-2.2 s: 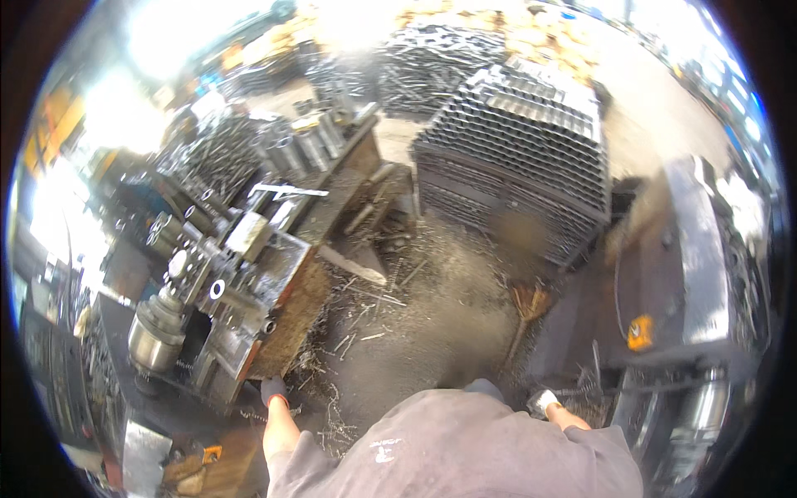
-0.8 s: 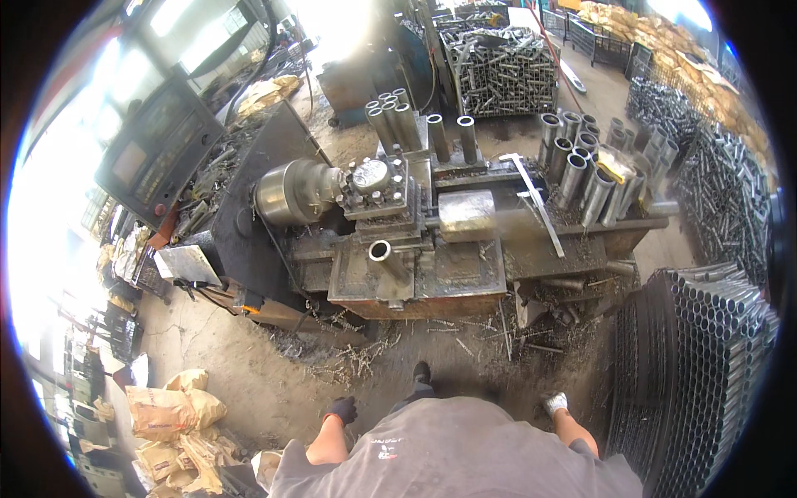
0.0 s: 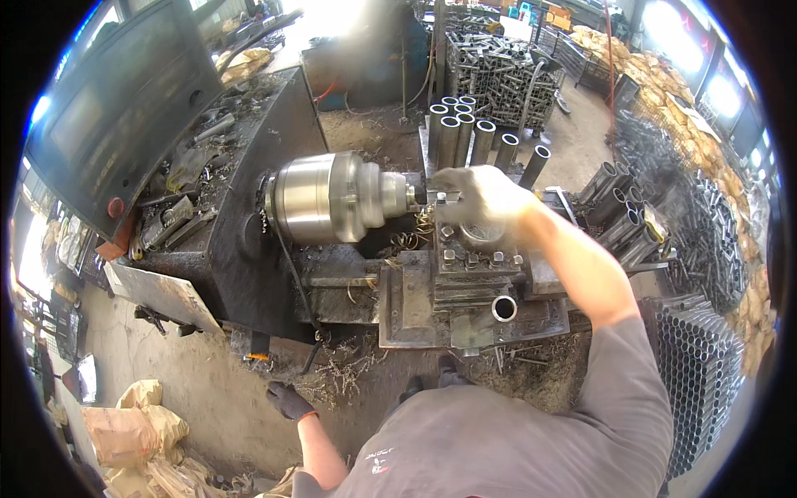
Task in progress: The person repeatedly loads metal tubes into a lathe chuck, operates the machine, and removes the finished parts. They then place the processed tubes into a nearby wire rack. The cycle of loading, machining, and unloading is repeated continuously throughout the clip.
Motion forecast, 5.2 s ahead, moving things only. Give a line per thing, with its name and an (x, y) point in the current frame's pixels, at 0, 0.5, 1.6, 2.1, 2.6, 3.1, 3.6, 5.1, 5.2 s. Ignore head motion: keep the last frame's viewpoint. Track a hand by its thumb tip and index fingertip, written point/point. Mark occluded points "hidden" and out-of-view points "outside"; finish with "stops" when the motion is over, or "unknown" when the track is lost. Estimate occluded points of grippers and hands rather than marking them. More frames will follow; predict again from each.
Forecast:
steel tube: (496, 317) (496, 317) (496, 317) (496, 317) (496, 317) (496, 317) (496, 317) (441, 208) (442, 207)
steel tube: (411, 194) (411, 194) (411, 194) (411, 194) (411, 194) (422, 192) (465, 187) hidden hidden
left hand: (271, 382)/(272, 381) (245, 370)/(241, 369) (333, 368)/(332, 363) (417, 263)/(413, 245) (399, 282)/(395, 269) (415, 216)/(411, 185) (410, 214)/(406, 187) (244, 381)/(250, 380) (237, 381)/(249, 384)
right hand: (445, 217)/(446, 185) (420, 208)/(416, 209) (435, 191)/(431, 185) (408, 150)/(405, 133) (427, 192)/(417, 186) (421, 217)/(421, 215) (496, 197)/(495, 183) (474, 219)/(473, 209) (473, 218)/(474, 209)

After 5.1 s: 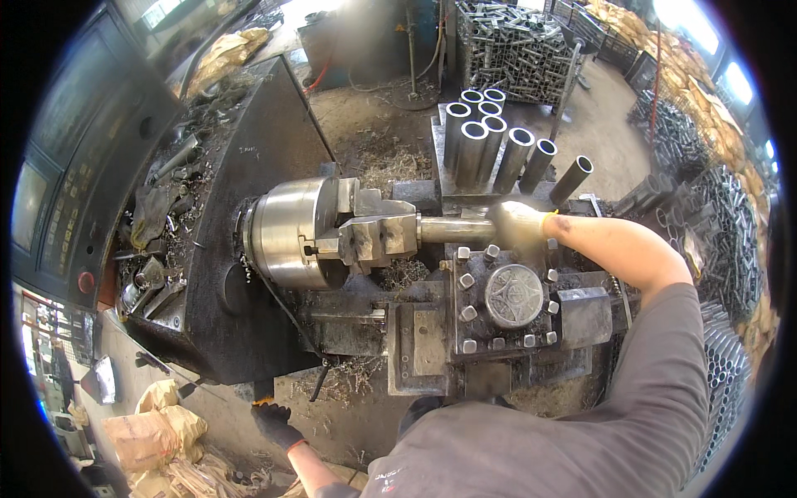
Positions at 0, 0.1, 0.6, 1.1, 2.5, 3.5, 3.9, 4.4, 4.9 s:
steel tube: (461, 230) (462, 229) (434, 229) (420, 227) (420, 227) hidden hidden hidden hidden
steel tube: hidden hidden hidden hidden (462, 427) outside outside outside outside
left hand: (256, 406)/(262, 404) (249, 406)/(261, 408) (245, 408)/(263, 416) (247, 408)/(255, 405) (381, 468)/(378, 466) outside outside outside outside
right hand: (499, 245)/(499, 231) (498, 245)/(500, 232) (457, 247)/(450, 224) (511, 227)/(506, 212) (459, 447)/(449, 421) outside outside unknown

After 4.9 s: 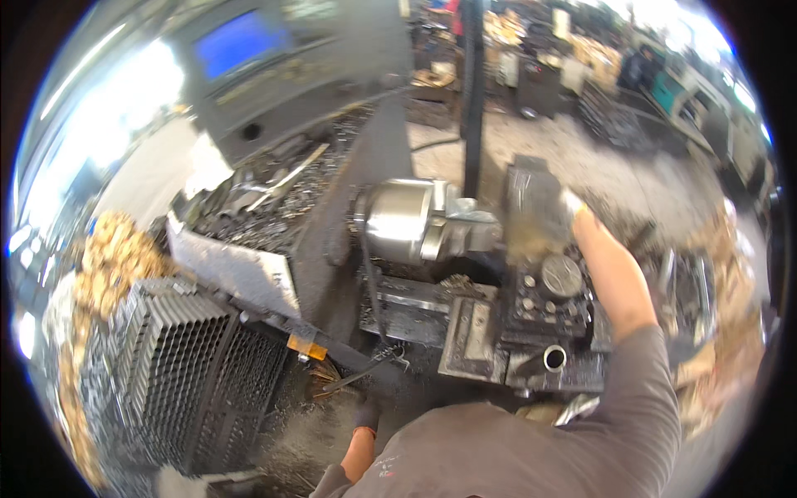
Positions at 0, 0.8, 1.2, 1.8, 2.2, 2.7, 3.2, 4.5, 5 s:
steel tube: (539, 362) (539, 362) (539, 362) (539, 362) (539, 362) (531, 220) (513, 241) (503, 227) hidden
steel tube: hidden hidden (619, 226) (621, 376) hidden hidden hidden hidden hidden
left hand: (375, 390)/(375, 391) (499, 245)/(504, 218) (498, 234)/(494, 213) (638, 304)/(646, 300) (498, 176)/(486, 167) (405, 338)/(405, 329) (289, 364)/(297, 357) (374, 155)/(359, 125) outside
right hand: (537, 202)/(536, 201) (512, 243)/(507, 234) (610, 261)/(616, 242) (604, 406)/(619, 388) (589, 383)/(599, 356) (571, 239)/(566, 225) (524, 253)/(512, 233) (595, 163)/(593, 155) (337, 418)/(325, 415)

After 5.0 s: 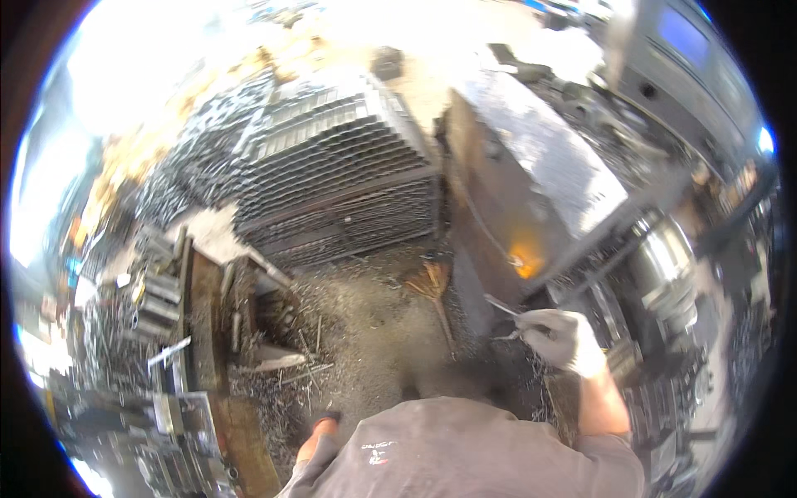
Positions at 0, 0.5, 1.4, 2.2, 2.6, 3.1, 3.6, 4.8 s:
steel tube: hidden hidden hidden (215, 453) outside outside stops
steel tube: hidden hidden hidden (217, 424) (197, 470) (191, 475) stops
left hand: (343, 398)/(336, 398) (353, 445)/(347, 443) (341, 389)/(344, 395) (251, 441)/(239, 446) (214, 495)/outside (220, 487)/(215, 494) outside outside
right hand: (534, 333)/(528, 322) (315, 245)/(307, 231) (246, 152)/(250, 152) (222, 416)/(224, 411) (200, 467)/(199, 461) (158, 485)/(156, 490) (135, 469)/(130, 467) (177, 482)/(173, 476)

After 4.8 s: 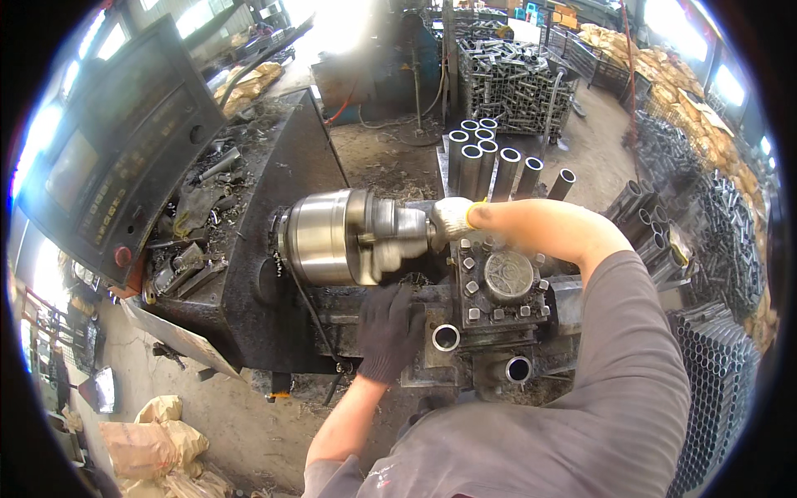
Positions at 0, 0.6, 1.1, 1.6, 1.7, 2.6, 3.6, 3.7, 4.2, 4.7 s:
steel tube: (433, 229) (481, 215) hidden hidden hidden hidden (566, 405) (536, 434) outside outside
steel tube: (442, 345) (442, 345) (438, 312) (459, 229) (459, 233) (432, 234) (432, 234) (432, 234) hidden hidden
left hand: (419, 317)/(409, 290) (436, 258)/(426, 227) (459, 303)/(450, 284) (359, 364)/(364, 363) (319, 382)/(326, 382) (260, 403)/(266, 404) (359, 412)/(352, 407) (379, 456)/(375, 452) outside outside
right hand: (440, 246)/(447, 237) (521, 238)/(511, 224) (447, 259)/(444, 259) (485, 238)/(488, 224) (482, 242)/(484, 228) (508, 233)/(505, 227) (549, 413)/(532, 411) (523, 445)/(507, 437) outside/(402, 496) outside

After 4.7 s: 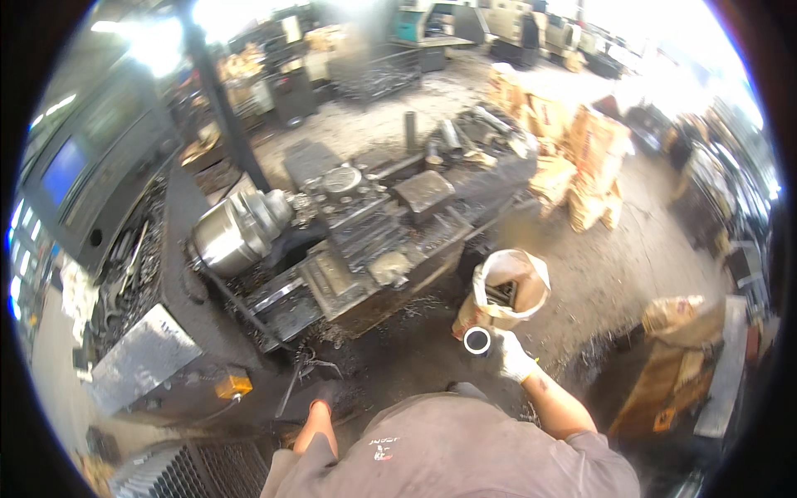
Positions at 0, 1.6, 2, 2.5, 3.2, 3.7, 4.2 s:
steel tube: (479, 345) (386, 252) (386, 252) (386, 252) (386, 252) (386, 252) (319, 191)
steel tube: (294, 203) (294, 203) (295, 205) (296, 208) (388, 135) hidden hidden
left hand: (339, 385)/(337, 386) (373, 446)/(367, 449) (355, 417)/(349, 415) (359, 422)/(358, 424) (361, 428)/(357, 427) (337, 385)/(337, 388) (363, 418)/(360, 422)
right hand: (469, 359)/(470, 333) (312, 173)/(316, 177) (290, 200)/(292, 212) (294, 206)/(299, 212) (390, 156)/(390, 149) (442, 230)/(428, 211) (351, 168)/(335, 161)

